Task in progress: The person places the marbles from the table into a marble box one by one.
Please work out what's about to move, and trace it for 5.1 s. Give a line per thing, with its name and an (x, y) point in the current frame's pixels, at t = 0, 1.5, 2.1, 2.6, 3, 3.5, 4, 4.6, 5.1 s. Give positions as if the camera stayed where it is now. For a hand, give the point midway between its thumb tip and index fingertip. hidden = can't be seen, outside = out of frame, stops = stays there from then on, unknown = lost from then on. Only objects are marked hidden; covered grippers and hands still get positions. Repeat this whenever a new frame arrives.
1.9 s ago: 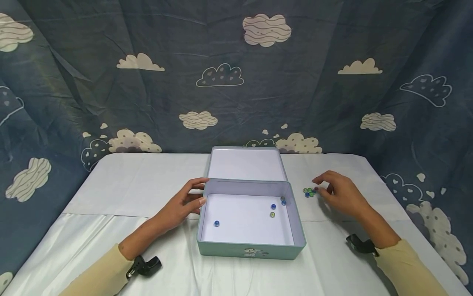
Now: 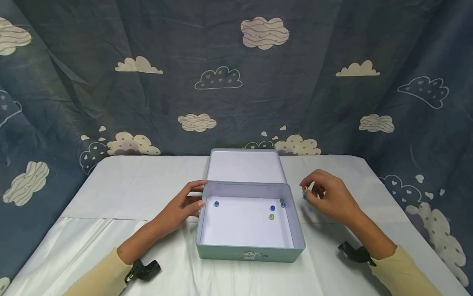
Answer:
red marble: (305, 188) (255, 213) stops
right hand: (309, 190) (287, 205) (307, 187) (315, 187) (318, 191) (318, 195) (320, 196) (318, 191) (311, 191)

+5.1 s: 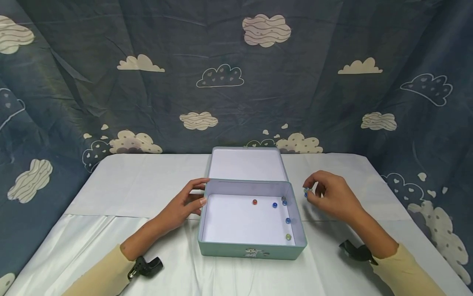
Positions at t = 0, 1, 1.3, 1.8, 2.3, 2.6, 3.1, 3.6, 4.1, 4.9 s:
light blue marble: (305, 190) (294, 203) (292, 207) (290, 218) (260, 226) stops
right hand: (312, 190) (300, 204) (298, 208) (297, 213) (304, 197) (312, 188) (319, 190) (317, 195) (317, 197) (308, 194)

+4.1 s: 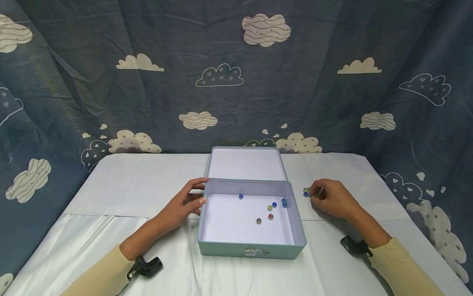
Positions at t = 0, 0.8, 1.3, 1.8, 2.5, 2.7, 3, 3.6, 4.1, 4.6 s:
green marble: (311, 196) (303, 194) (291, 199) (280, 210) (284, 220) stops
right hand: (316, 196) (308, 194) (295, 200) (286, 211) (294, 200) (304, 190) (312, 184) (312, 191) (312, 195) (313, 198)

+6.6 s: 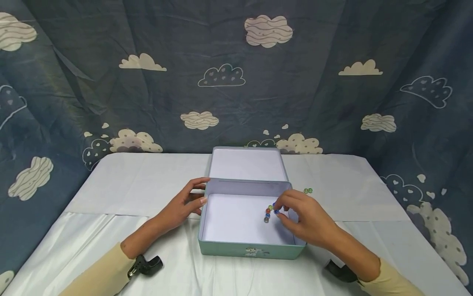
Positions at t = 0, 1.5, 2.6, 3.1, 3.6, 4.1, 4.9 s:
dark blue marble: (276, 211) (214, 194) stops
green marble: (310, 191) hidden (312, 194) (311, 192) (300, 195) (293, 203) (267, 204)
right hand: (284, 213) (309, 191) (319, 195) (317, 192) (306, 195) (298, 204) (294, 213)

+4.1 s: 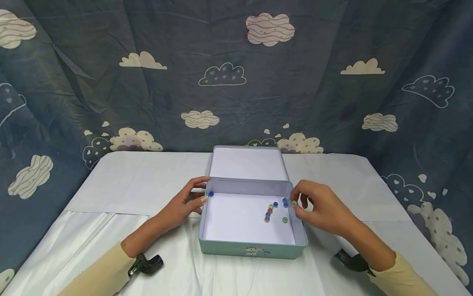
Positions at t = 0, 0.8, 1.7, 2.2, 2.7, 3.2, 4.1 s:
green marble: (293, 203) (267, 204) stops
yellow-green marble: (306, 190) (306, 190) (306, 190) (306, 190) (306, 194) (306, 191) (292, 195)
right hand: (299, 203) (295, 213) (311, 186) (312, 191) (312, 197) (312, 192) (298, 197)

